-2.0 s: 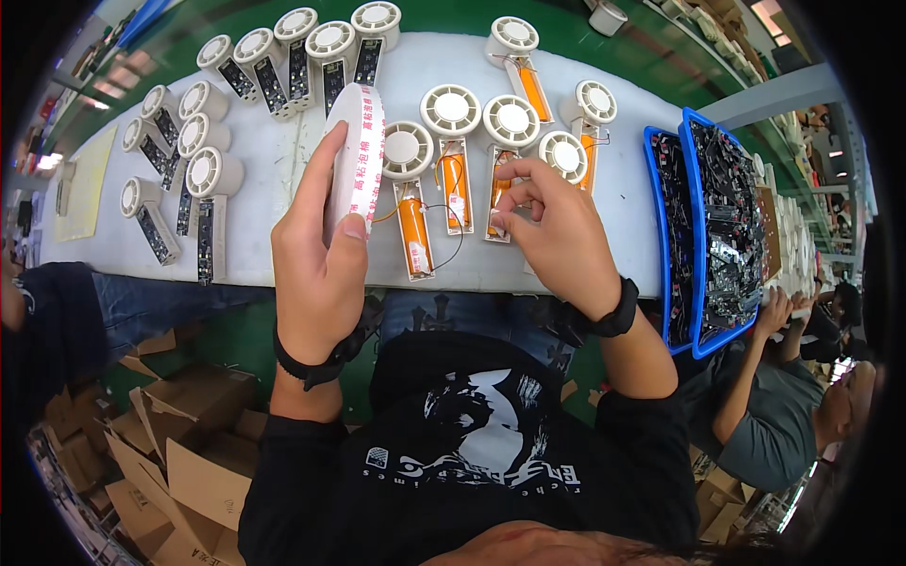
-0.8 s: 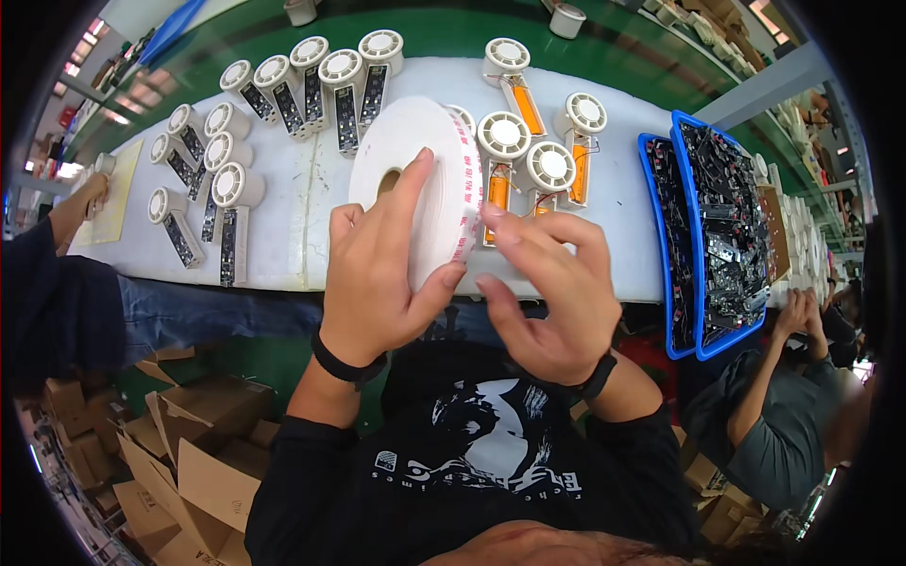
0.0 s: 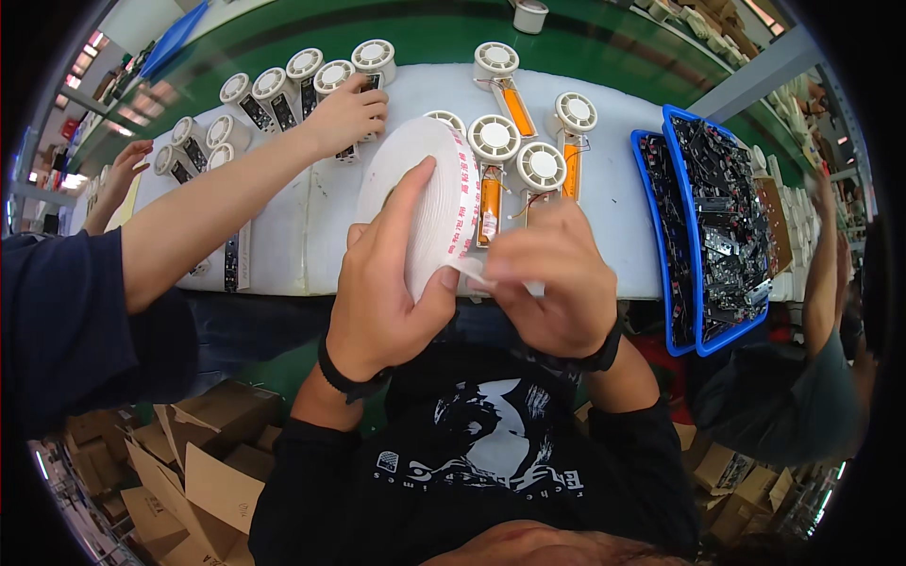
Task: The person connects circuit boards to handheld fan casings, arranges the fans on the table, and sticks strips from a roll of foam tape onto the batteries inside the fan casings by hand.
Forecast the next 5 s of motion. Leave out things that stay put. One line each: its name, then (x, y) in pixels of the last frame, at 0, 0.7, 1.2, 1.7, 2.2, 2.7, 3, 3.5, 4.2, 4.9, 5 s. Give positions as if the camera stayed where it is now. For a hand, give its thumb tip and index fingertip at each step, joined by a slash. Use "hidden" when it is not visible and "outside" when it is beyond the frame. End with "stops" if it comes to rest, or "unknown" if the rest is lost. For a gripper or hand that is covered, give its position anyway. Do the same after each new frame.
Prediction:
white foam tape roll: (422, 205) (400, 199) (393, 197) (403, 198) (394, 197) (387, 195) (388, 196) (388, 191) (387, 195) (397, 194) (387, 195)
small foam tape strip: (474, 273) (531, 258) (529, 252) (531, 251) (531, 263) (534, 266) (539, 272) (534, 268) (532, 262) hidden hidden
left hand: (440, 265)/(410, 159) (418, 266)/(391, 162) (419, 257)/(385, 171) (427, 266)/(403, 170) (419, 256)/(393, 166) (413, 255)/(388, 166) (415, 257)/(390, 167) (417, 248)/(381, 170) (410, 258)/(385, 171) (453, 274)/(411, 162) (452, 271)/(405, 160)
right hand: (486, 274)/(483, 242) (539, 259)/(516, 213) (541, 255)/(537, 222) (533, 261)/(535, 242) (542, 268)/(541, 257) (549, 273)/(549, 263) (558, 279)/(558, 265) (547, 266)/(552, 252) (548, 271)/(546, 254) (490, 264)/(485, 209) (478, 263)/(474, 212)

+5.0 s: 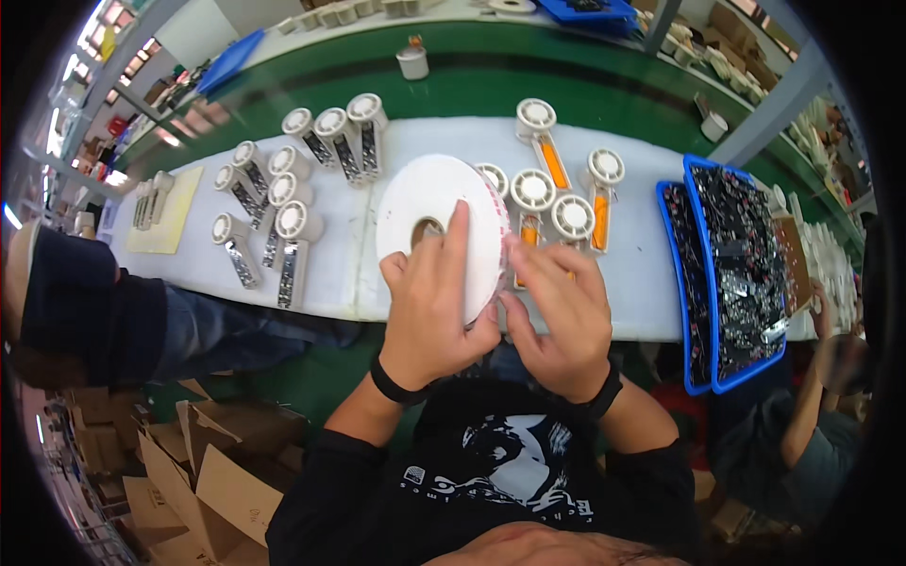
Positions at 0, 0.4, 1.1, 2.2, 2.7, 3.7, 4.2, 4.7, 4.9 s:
white foam tape roll: (442, 233) (433, 219) (401, 179) (392, 181) (382, 187) (391, 180) (374, 176) (366, 180) (355, 184)
white fan casing with orange battery: (711, 123) (711, 123) (711, 123) (711, 123) (711, 123) (612, 68) (457, 129) (447, 122) (447, 122)
left hand: (492, 304)/(459, 205) (483, 279)/(444, 188) (425, 222)/(395, 157) (414, 232)/(389, 166) (404, 238)/(379, 168) (427, 231)/(396, 158) (414, 216)/(367, 156) (419, 216)/(357, 151) (419, 220)/(351, 150)
right hand: (515, 297)/(515, 252) (510, 284)/(515, 233) (581, 155)/(569, 128) (563, 176)/(560, 172) (574, 179)/(569, 180) (614, 73)/(629, 66) (480, 109)/(443, 88) (430, 198)/(386, 147) (432, 212)/(391, 161)

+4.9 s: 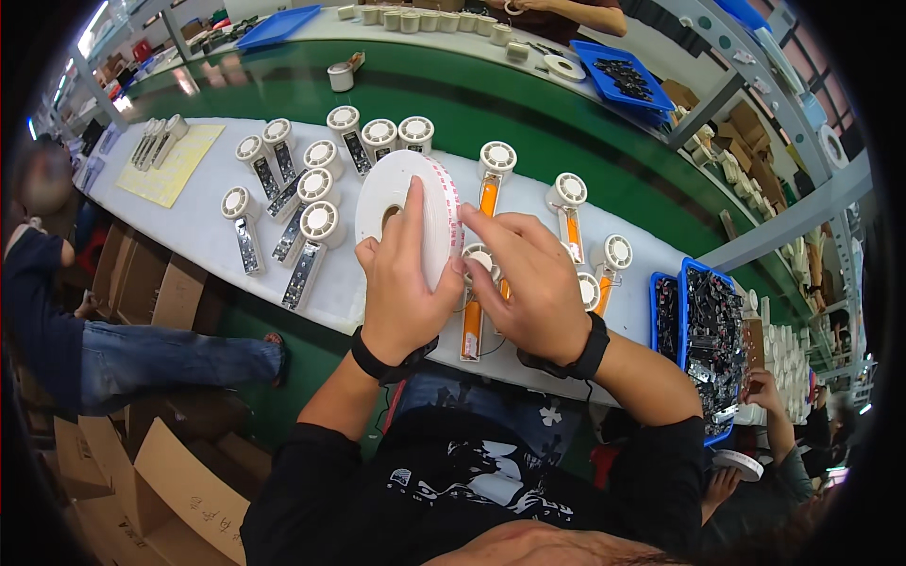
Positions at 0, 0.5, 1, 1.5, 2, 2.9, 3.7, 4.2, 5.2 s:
white foam tape roll: (408, 215) (393, 220) (445, 240) (390, 227) (396, 234) (396, 231) (430, 241) (465, 256) (528, 306)
small foam tape strip: hidden hidden (461, 280) (487, 197) (487, 218) stops
left hand: (458, 267)/(414, 181) (448, 255)/(404, 177) (447, 283)/(447, 215) (388, 262)/(392, 201) (393, 267)/(389, 208) (397, 267)/(387, 207) (442, 301)/(414, 219) (485, 323)/(478, 231) (493, 361)/(488, 266)
right hand: (480, 267)/(467, 213) (476, 274)/(468, 212) (475, 289)/(473, 279) (500, 200)/(503, 159) (489, 212)/(495, 200) (487, 214)/(493, 200) (522, 197)/(511, 184) (510, 325)/(527, 286) (642, 317)/(676, 286)

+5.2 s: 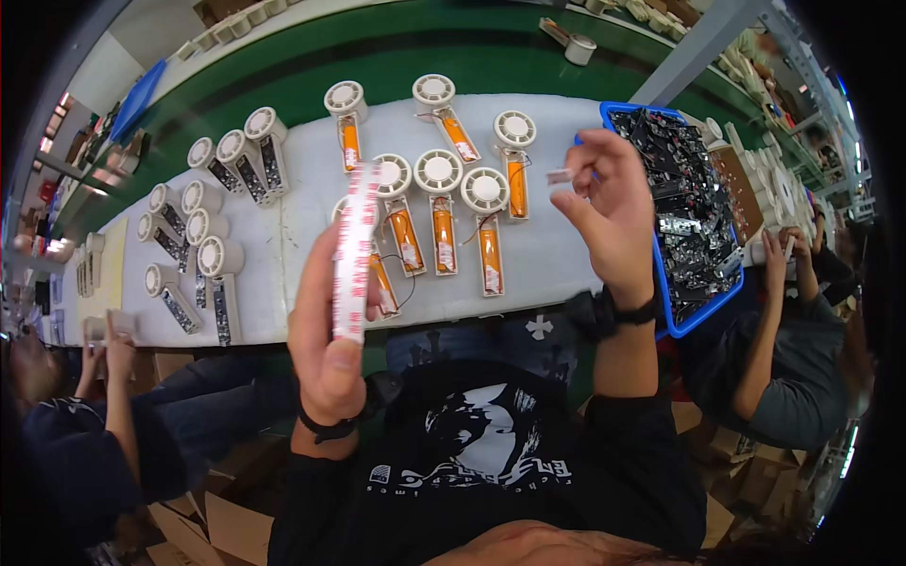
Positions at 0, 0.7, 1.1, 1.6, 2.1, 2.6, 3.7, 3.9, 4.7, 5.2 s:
white foam tape roll: (355, 255) (376, 240) (374, 247) (385, 249) (476, 264) (592, 142) (586, 147) stops
small foam tape strip: (559, 177) (519, 203) (520, 198) (521, 198) (521, 198) (520, 199) (520, 199) (520, 199) (520, 199) hidden
left hand: (330, 338)/(336, 222) (377, 316)/(355, 220) (373, 320)/(351, 225) (405, 326)/(362, 227) (479, 357)/(509, 291) (475, 340)/(494, 301) (489, 296)/(495, 313) (486, 292)/(498, 307) (465, 283)/(465, 272) (359, 240)/(374, 250)
right hand: (560, 193)/(587, 139) (522, 208)/(517, 180) (527, 203)/(520, 170) (532, 204)/(532, 190) (534, 279)/(523, 280) (599, 172)/(604, 193) (576, 326)/(518, 252) (580, 307)/(513, 247) (558, 274)/(490, 243) (424, 273)/(386, 198)

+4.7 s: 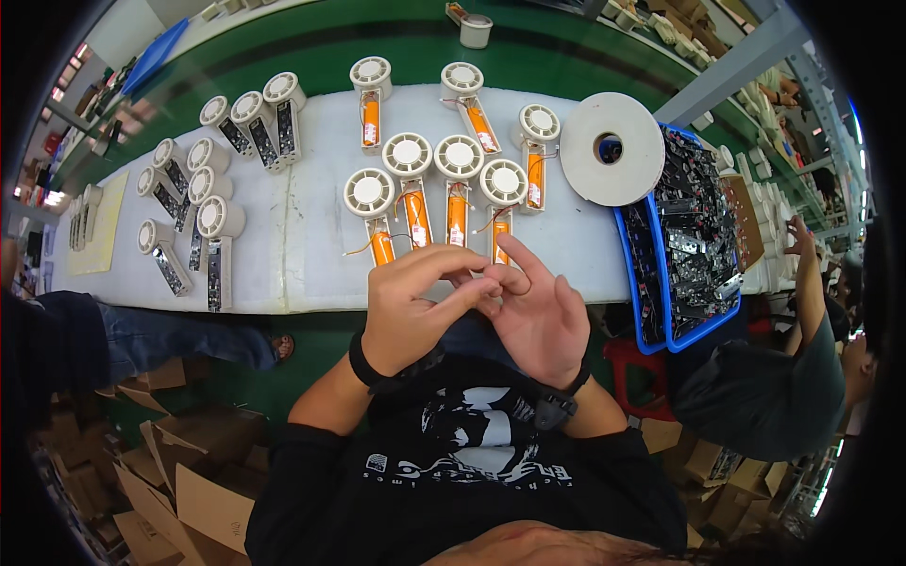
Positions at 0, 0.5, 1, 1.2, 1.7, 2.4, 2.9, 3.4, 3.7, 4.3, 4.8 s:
white foam tape roll: (612, 149) (612, 149) (612, 149) (612, 149) (612, 149) (604, 147) (549, 152) (372, 229) (350, 254) (309, 258) (347, 256)
white fan casing with orange battery: (471, 28) (471, 28) (444, 28) (439, 32) (414, 53) (413, 79) stops
left hand: (476, 271)/(477, 260) (371, 215)/(385, 227) (370, 375)/(352, 382) (362, 382)/(349, 382) (356, 367)/(350, 374) (350, 348)/(342, 353) (405, 354)/(395, 339) (435, 345)/(374, 238) (427, 329)/(348, 229) (377, 290)/(298, 222) (327, 300)/(331, 217)
right hand: (568, 272)/(501, 235) (440, 253)/(415, 168) (435, 23)/(465, 12) (434, 33)/(457, 22) (442, 29)/(403, 27) (628, 111)/(647, 103) (543, 52)/(532, 54) (425, 61)/(412, 37) (440, 314)/(387, 281) (406, 308)/(344, 254) (363, 328)/(306, 324)

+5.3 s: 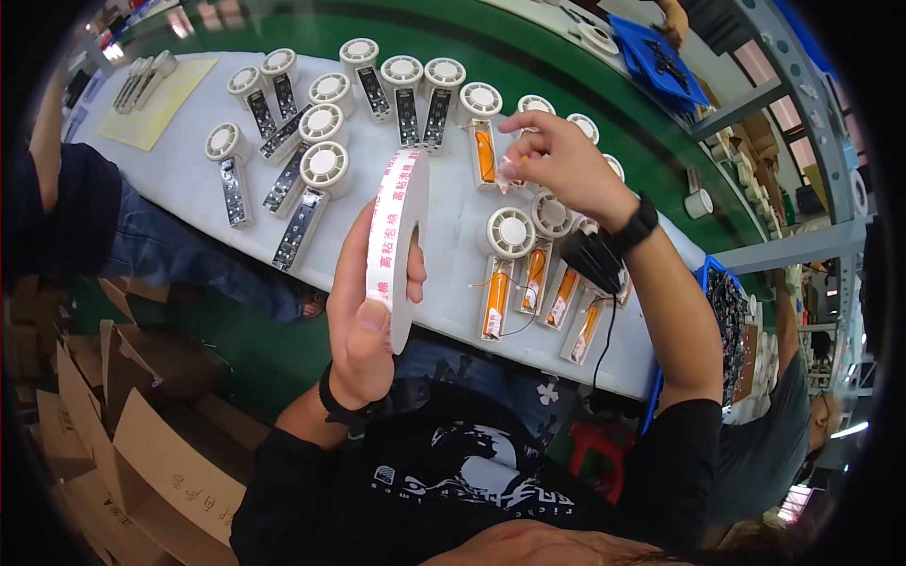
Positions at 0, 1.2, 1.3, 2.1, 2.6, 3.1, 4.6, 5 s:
white foam tape roll: (398, 243) (406, 231) (412, 230) (435, 216) (506, 236) (478, 238) (456, 238) (452, 236)
left hand: (369, 291)/(389, 201) (397, 283)/(379, 197) (406, 281)/(379, 198) (478, 276)/(440, 181) (514, 289)/(493, 196) (472, 290)/(462, 207) (454, 292)/(447, 212) (452, 289)/(445, 210)
right hand: (507, 170)/(502, 131) (497, 165)/(500, 159) (496, 167)/(498, 162) (508, 277)/(511, 211) (524, 305)/(536, 238) (582, 170)/(586, 139) (558, 184)/(560, 176) (550, 188)/(556, 179)

